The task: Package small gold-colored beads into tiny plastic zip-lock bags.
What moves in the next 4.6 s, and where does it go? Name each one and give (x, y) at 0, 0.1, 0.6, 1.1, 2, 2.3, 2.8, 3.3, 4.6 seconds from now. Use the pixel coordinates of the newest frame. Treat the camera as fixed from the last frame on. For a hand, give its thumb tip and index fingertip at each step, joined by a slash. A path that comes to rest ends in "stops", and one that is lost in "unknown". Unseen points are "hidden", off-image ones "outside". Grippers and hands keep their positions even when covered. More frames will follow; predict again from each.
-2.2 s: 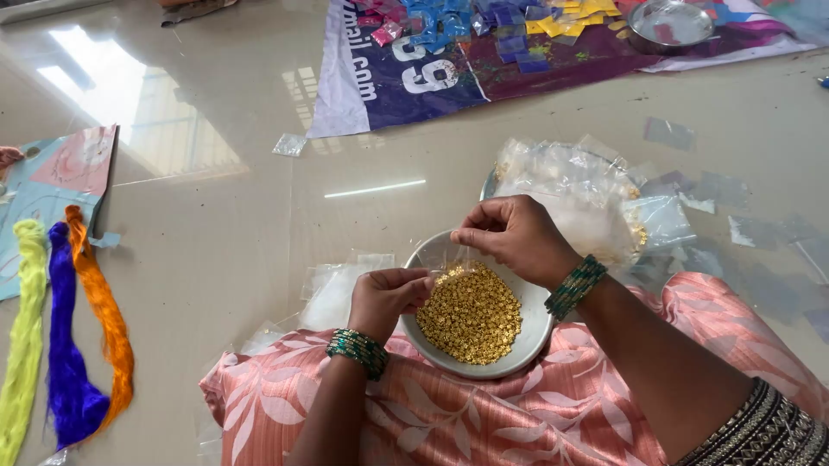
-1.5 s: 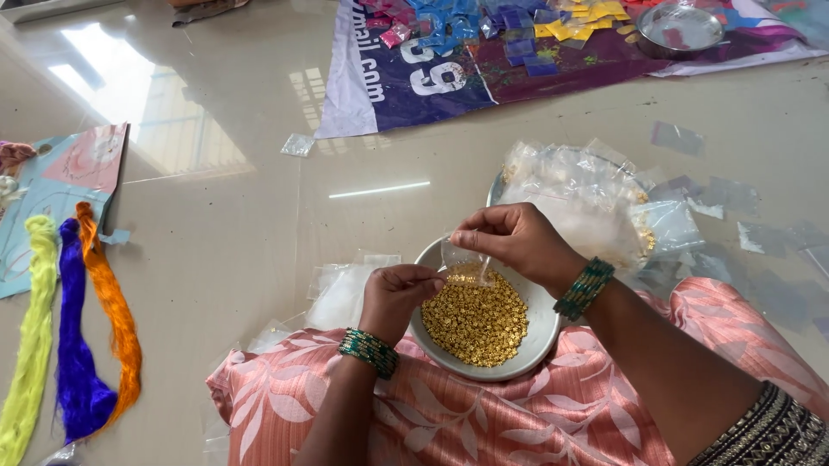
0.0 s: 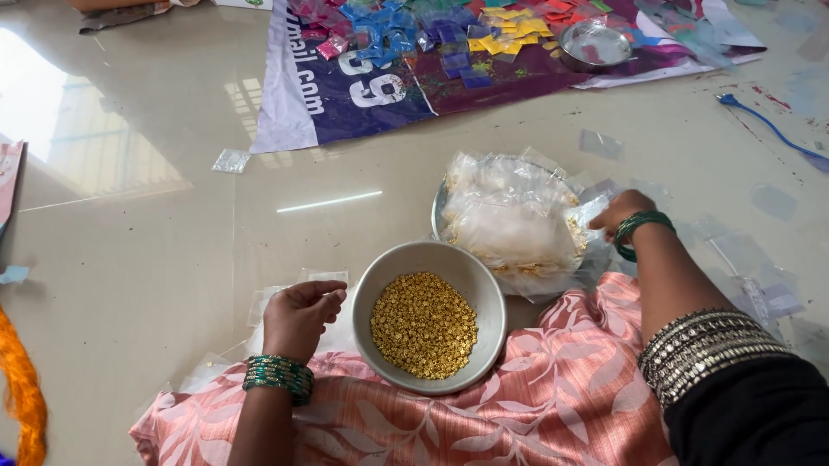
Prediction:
small clear zip-lock bag: (593, 214) (593, 220) (600, 230) stops
small clear zip-lock bag: hidden hidden hidden hidden hidden hidden hidden (313, 261) (370, 275)
left hand: (340, 292)/(342, 287) (339, 292)/(341, 288) (315, 294)/(316, 290) (340, 341)/(320, 324) (358, 334)/(346, 321) (322, 311)/(321, 308) (341, 300)/(322, 302) (313, 270)/(303, 272) (360, 278)/(352, 280)
right hand: (590, 227)/(603, 228) (598, 219)/(619, 214) (605, 198)/(622, 192) (474, 221)/(482, 205) (458, 247)/(465, 229) (458, 253)/(464, 233) (453, 260)/(456, 240) (441, 279)/(440, 258) (407, 343)/(414, 329)

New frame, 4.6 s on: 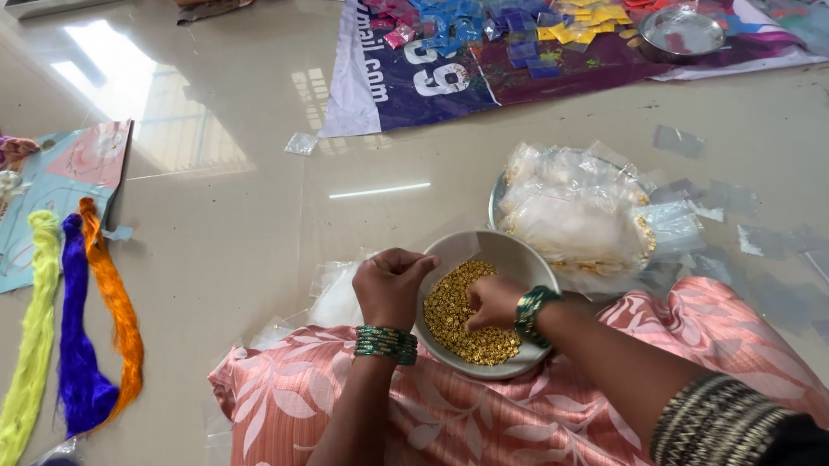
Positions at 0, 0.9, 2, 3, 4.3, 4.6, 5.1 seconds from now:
small clear zip-lock bag: (442, 256) (444, 277) (460, 280) (739, 159) (651, 198) (644, 194) (645, 201)
stack of clear bags with gold beads: (670, 230) (670, 230) (670, 230) (670, 230) (646, 209) (639, 205) (643, 211)
left hand: (432, 258)/(425, 260) (437, 286)/(415, 289) (439, 286)/(429, 284) (437, 288)/(438, 279) (439, 298)/(439, 287) (439, 301)/(437, 291) (436, 303)/(433, 292)
right hand: (467, 327)/(474, 315) (477, 303)/(476, 300) (485, 257)/(479, 251) (728, 179)/(730, 181) (635, 239)/(665, 225) (628, 223)/(655, 224) (623, 216)/(673, 214)

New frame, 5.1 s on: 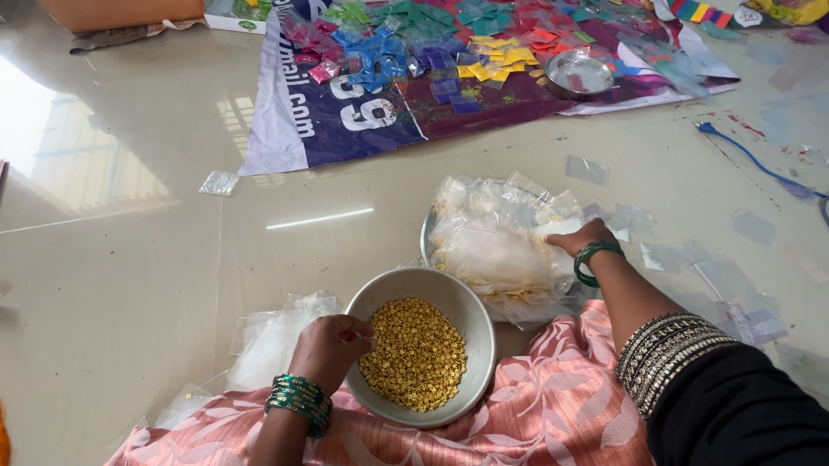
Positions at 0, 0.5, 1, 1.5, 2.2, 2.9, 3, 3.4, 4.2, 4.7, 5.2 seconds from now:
small clear zip-lock bag: (558, 234) (550, 227) (569, 260) stops
small clear zip-lock bag: hidden hidden hidden hidden hidden (344, 263) (366, 292) (371, 325) (376, 314) stops
stack of clear bags with gold beads: (560, 239) (552, 235) (571, 266) stops
left hand: (371, 344)/(368, 332) (371, 346)/(369, 335) (367, 338)/(367, 331) (314, 307)/(312, 305) (352, 295)/(350, 263) (342, 270)/(341, 258) (361, 297)/(358, 274) (363, 319)/(362, 317) (375, 325)/(364, 324) stops
right hand: (546, 240)/(588, 236) (534, 245)/(575, 225) (571, 203)/(584, 222) (591, 183)/(597, 188) (437, 258)/(440, 241) (392, 292)/(390, 269) (383, 298)/(375, 281) (394, 336)/(398, 326) (425, 332)/(420, 328) (407, 319)/(399, 314) (399, 312)/(388, 300)

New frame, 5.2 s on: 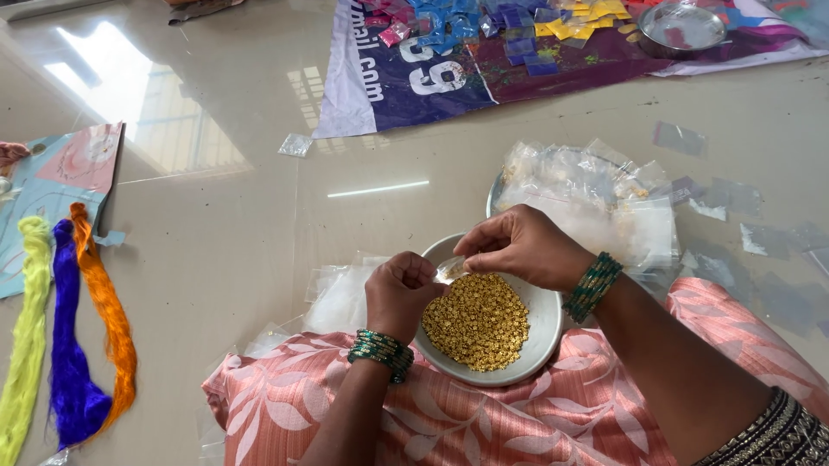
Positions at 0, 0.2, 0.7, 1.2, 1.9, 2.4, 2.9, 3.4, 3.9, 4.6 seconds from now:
small clear zip-lock bag: (451, 269) (451, 269) (454, 266) (453, 268) (471, 276) (674, 172) (655, 226) (652, 232) stops
left hand: (444, 287)/(431, 273) (435, 276)/(430, 268) (437, 283)/(431, 261) (436, 278)/(431, 259) (445, 288)/(439, 259) (426, 281)/(425, 266) (413, 277)/(414, 268) (361, 270)/(361, 263) (399, 321)/(387, 289) (372, 275)/(369, 280)
right hand: (470, 266)/(459, 255) (492, 271)/(483, 269) (484, 251)/(475, 245) (499, 257)/(490, 254) (457, 257)/(468, 258) (687, 153)/(693, 155) (657, 223)/(665, 228) (678, 203)/(676, 204) (660, 186)/(656, 183) (636, 194)/(627, 187)

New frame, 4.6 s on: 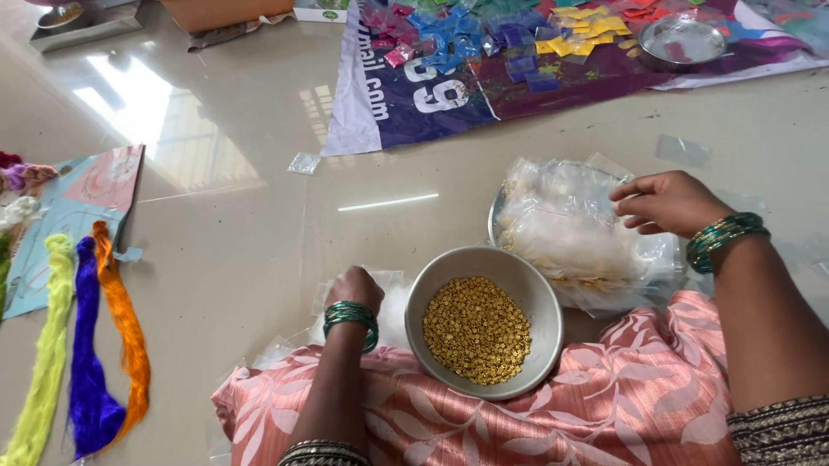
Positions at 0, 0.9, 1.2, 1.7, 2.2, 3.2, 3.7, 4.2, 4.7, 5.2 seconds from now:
left hand: (369, 287)/(367, 292) (420, 274)/(420, 266) (417, 276)/(414, 260) (434, 291)/(429, 272) (440, 287)/(432, 269) (441, 295)/(431, 272) (445, 314)/(433, 265) (440, 298)/(434, 290) (436, 271)/(437, 269) (425, 274)/(417, 272)
right hand: (622, 207)/(614, 200) (470, 375)/(488, 356) (475, 363)/(475, 362) (444, 263)/(439, 254) (445, 260)/(438, 250) (459, 246)/(453, 241) (462, 260)/(464, 258) (463, 252)/(468, 252) (455, 259)/(458, 254) (464, 373)/(480, 361)

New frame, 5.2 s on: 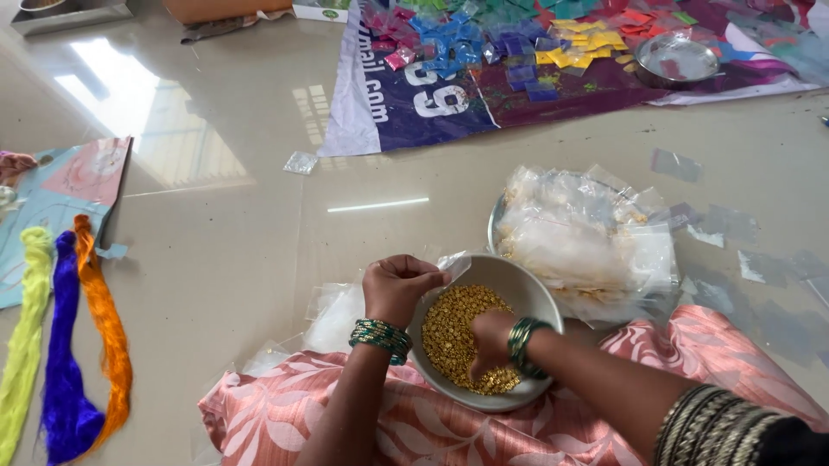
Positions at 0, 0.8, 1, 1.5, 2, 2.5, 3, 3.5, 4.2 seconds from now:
small clear zip-lock bag: (452, 269) (457, 278) (463, 278) (460, 279) (470, 282) (476, 282) (481, 301) (598, 189) (677, 197)
left hand: (443, 275)/(434, 273) (453, 297)/(439, 288) (453, 296)/(441, 288) (451, 293)/(443, 288) (462, 300)/(458, 288) (455, 291)/(460, 295) (456, 294)/(461, 294) (428, 265)/(429, 258) (451, 253)/(430, 199)
right hand: (475, 377)/(490, 365) (476, 274)/(472, 266) (486, 266)/(481, 260) (508, 277)/(497, 272) (485, 275)/(485, 281) (487, 280)/(481, 268) (476, 285)/(476, 278) (618, 191)/(615, 188) (691, 194)/(689, 193)

